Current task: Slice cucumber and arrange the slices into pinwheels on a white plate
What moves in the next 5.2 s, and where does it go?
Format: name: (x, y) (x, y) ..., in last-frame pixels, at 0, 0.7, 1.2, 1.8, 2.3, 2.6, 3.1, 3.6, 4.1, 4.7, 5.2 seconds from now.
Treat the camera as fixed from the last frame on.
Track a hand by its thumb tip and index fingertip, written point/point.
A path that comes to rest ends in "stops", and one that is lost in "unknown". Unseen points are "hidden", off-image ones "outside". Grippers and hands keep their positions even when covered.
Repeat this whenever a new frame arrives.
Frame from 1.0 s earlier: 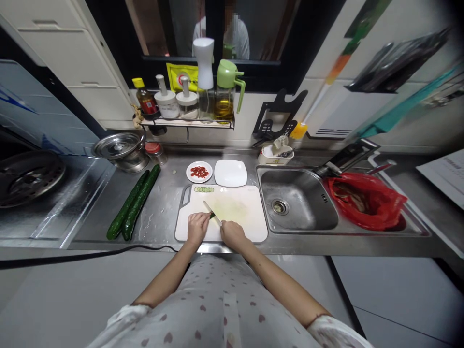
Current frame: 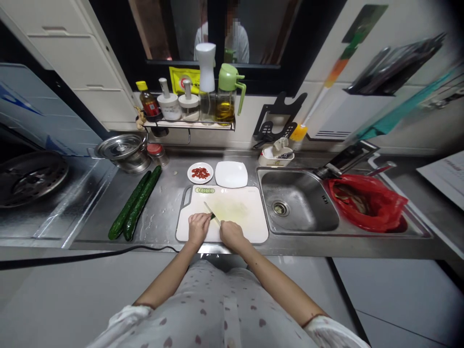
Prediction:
kitchen knife: (218, 220) (211, 215) (220, 225) (212, 214) (218, 222) (223, 228) (224, 231) (225, 230) (226, 230) (227, 227) (237, 225)
dark green cucumber end piece: (212, 216) (211, 217) (212, 216) (211, 217) (212, 216) (211, 216) (208, 215) (198, 203) (178, 178) stops
left hand: (209, 218)/(212, 216) (210, 218)/(212, 215) (209, 218)/(212, 215) (209, 218)/(212, 215) (210, 218)/(211, 215) (210, 218)/(211, 216) (209, 218)/(208, 212) (197, 206)/(197, 200) (180, 179)/(178, 177) (179, 178)/(176, 174) (223, 207)/(223, 203)
right hand: (224, 228)/(222, 228) (218, 221)/(215, 220) (227, 233)/(226, 233) (218, 220)/(216, 219) (225, 230)/(223, 230) (230, 237)/(228, 237) (232, 238)/(230, 239) (233, 238)/(231, 239) (232, 237)/(232, 239) (235, 233)/(233, 235) (240, 225)/(235, 220)

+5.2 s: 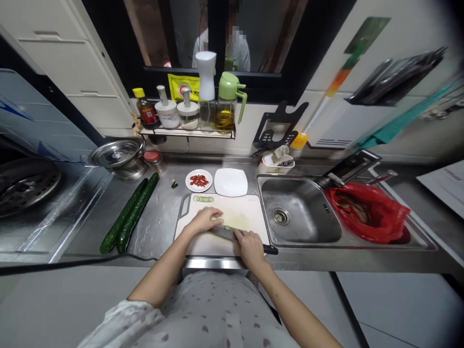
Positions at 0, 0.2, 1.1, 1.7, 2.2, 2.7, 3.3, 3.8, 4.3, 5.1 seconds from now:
kitchen knife: (236, 238) (237, 239) (243, 242) (242, 232) (235, 231) (233, 230) (232, 231) (231, 229) stops
thin cucumber slice: (226, 227) (227, 228) (207, 214) stops
left hand: (222, 219)/(222, 214) (225, 228)/(225, 226) (208, 213)/(204, 214) (209, 217)/(208, 212) (208, 217)/(208, 214) stops
right hand: (240, 238)/(235, 231) (241, 238)/(234, 229) (251, 248)/(247, 239) (247, 238)/(248, 240) (239, 234)/(241, 236) (238, 233)/(240, 235) (243, 238)/(237, 235) (240, 234)/(235, 233) (240, 235)/(237, 233) (241, 231)/(236, 229)

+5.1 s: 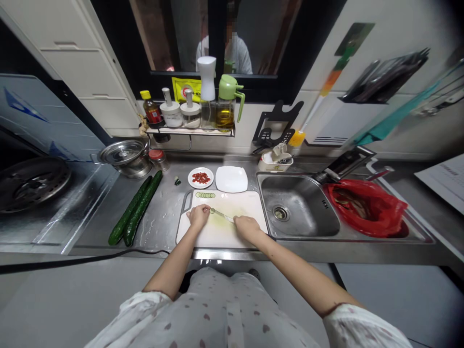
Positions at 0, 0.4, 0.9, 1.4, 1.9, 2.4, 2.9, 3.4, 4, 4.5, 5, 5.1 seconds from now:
kitchen knife: (232, 220) (233, 219) (236, 222) (239, 227) (240, 227) (239, 227) (240, 228) (239, 226) (239, 227) (238, 228) stops
thin cucumber slice: (212, 211) (212, 210) (212, 211) (214, 210) (200, 202) hidden hidden hidden (198, 203) stops
thin cucumber slice: hidden hidden hidden hidden hidden hidden hidden (213, 198) (214, 214) stops
left hand: (207, 210)/(210, 209) (207, 210)/(210, 209) (208, 210)/(210, 209) (210, 210)/(210, 210) (196, 202)/(197, 202) (205, 199)/(206, 197) (213, 195)/(214, 194) (212, 197)/(213, 197) (211, 212)/(211, 211) stops
right hand: (241, 223)/(237, 223) (241, 221)/(238, 221) (245, 225)/(241, 225) (243, 230)/(245, 231) (243, 230)/(245, 231) (244, 230)/(245, 231) (244, 230)/(245, 232) (243, 230)/(245, 232) (243, 230)/(245, 231) (242, 231)/(244, 232) stops

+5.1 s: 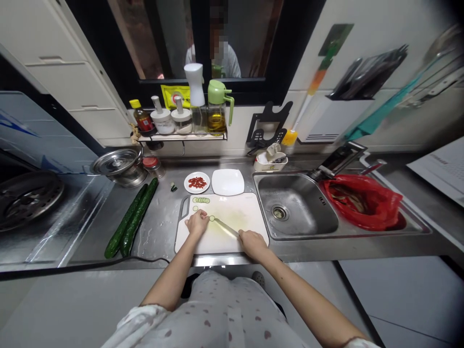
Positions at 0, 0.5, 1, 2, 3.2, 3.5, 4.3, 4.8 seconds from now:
thin cucumber slice: (212, 218) (212, 219) (212, 218) (212, 218) (212, 218) (213, 217) (196, 208) hidden
left hand: (208, 217)/(207, 216) (208, 217)/(208, 216) (208, 216)/(208, 216) (207, 217)/(208, 215) (208, 217)/(208, 215) (211, 218)/(210, 217) (193, 211)/(194, 211) (195, 207)/(196, 208)

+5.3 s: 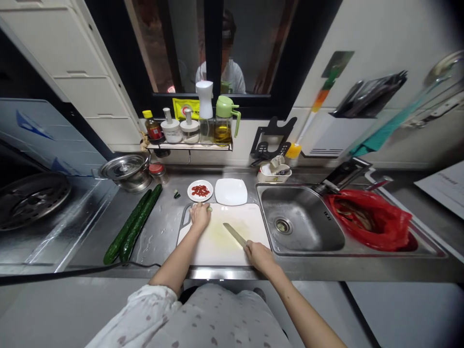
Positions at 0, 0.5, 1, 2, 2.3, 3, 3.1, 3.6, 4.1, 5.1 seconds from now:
kitchen knife: (242, 242) (242, 242) (242, 242) (234, 249) (234, 249) (232, 247) (232, 247) (230, 245) (233, 247) (229, 244)
thin cucumber slice: hidden (209, 206) (214, 224) (212, 230) stops
left hand: (209, 209)/(210, 205) (209, 208)/(212, 208) (212, 224)/(209, 224) (208, 228)/(207, 229) stops
right hand: (247, 247)/(248, 249) (247, 247)/(248, 249) (247, 247)/(248, 249) (240, 253)/(241, 254) (240, 254)/(240, 255) (240, 253)/(238, 252) (239, 252)/(237, 252) (238, 251)/(235, 251) (240, 254)/(239, 253) (239, 251)/(235, 250)

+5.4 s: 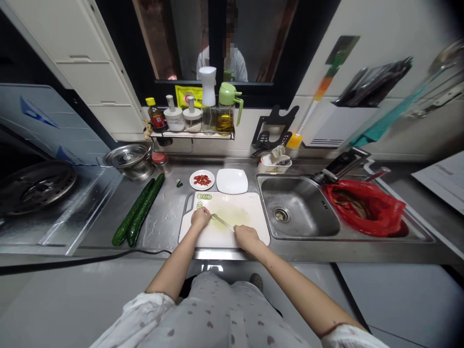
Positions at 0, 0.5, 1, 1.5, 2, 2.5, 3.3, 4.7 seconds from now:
kitchen knife: (231, 227) (232, 226) (241, 223) stops
thin cucumber slice: (214, 217) (214, 216) (214, 216) (214, 217) (199, 208) (200, 208) hidden (199, 209)
thin cucumber slice: hidden hidden hidden hidden hidden hidden (210, 197) (215, 215)
left hand: (211, 215)/(208, 215) (211, 215)/(208, 214) (213, 215)/(212, 212) (211, 216)/(212, 215) (196, 208)/(196, 205) (196, 207)/(197, 205) (209, 196)/(210, 195) (210, 215)/(213, 213)
right hand: (241, 233)/(236, 232) (242, 230)/(239, 230) (245, 228)/(246, 228) stops

